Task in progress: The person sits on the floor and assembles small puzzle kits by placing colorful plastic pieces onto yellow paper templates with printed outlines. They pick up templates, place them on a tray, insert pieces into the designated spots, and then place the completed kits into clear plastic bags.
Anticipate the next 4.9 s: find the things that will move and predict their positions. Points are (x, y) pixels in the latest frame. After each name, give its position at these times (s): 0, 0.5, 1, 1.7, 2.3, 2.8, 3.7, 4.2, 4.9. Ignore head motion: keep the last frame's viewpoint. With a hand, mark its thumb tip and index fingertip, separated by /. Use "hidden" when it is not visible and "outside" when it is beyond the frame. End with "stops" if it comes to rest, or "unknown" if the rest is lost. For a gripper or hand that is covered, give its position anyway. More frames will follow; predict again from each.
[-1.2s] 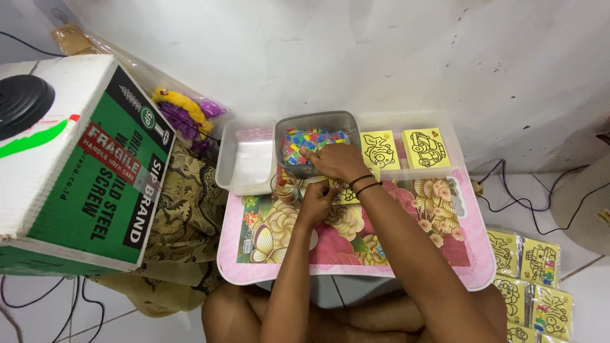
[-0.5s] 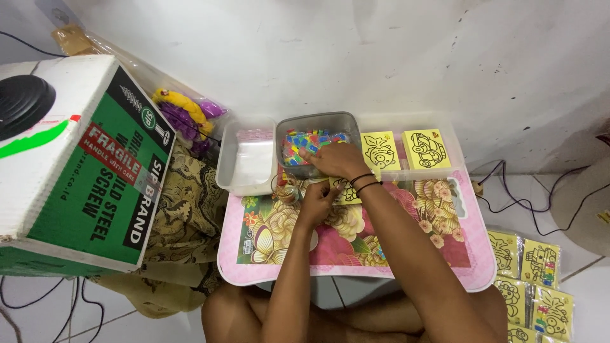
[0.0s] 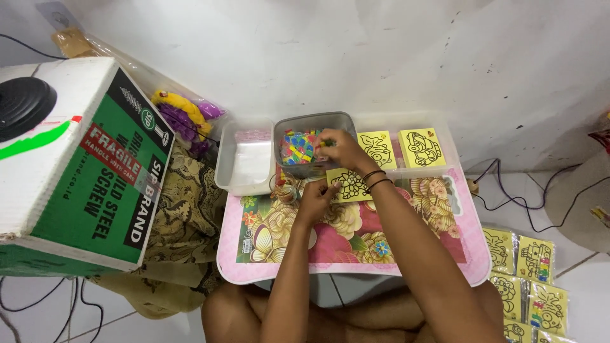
small packet of colorful pieces: (325, 144) (367, 150) (420, 178) (397, 177) (405, 181) (404, 181) (388, 185) (384, 192) (383, 190)
right hand: (316, 153)/(314, 148) (366, 156)/(371, 138) (409, 174)/(419, 162) (399, 174)/(407, 169) (405, 177)/(410, 174) (406, 176)/(411, 172) (373, 189)/(388, 166) (369, 196)/(374, 180) (370, 195)/(381, 190)

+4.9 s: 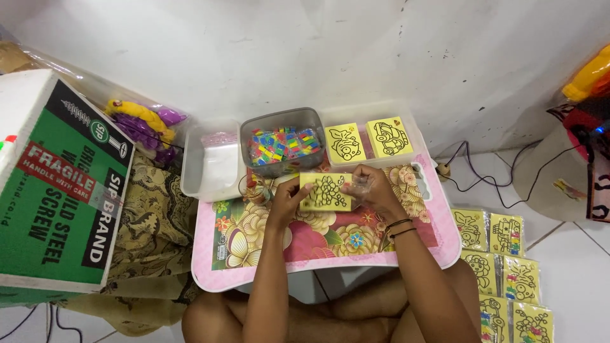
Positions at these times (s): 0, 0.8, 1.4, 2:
small packet of colorful pieces: (355, 183) (338, 193) (329, 194) (325, 194)
right hand: (343, 190)/(353, 184) (334, 197)/(338, 183) (337, 195)/(343, 191) (338, 189)/(347, 197)

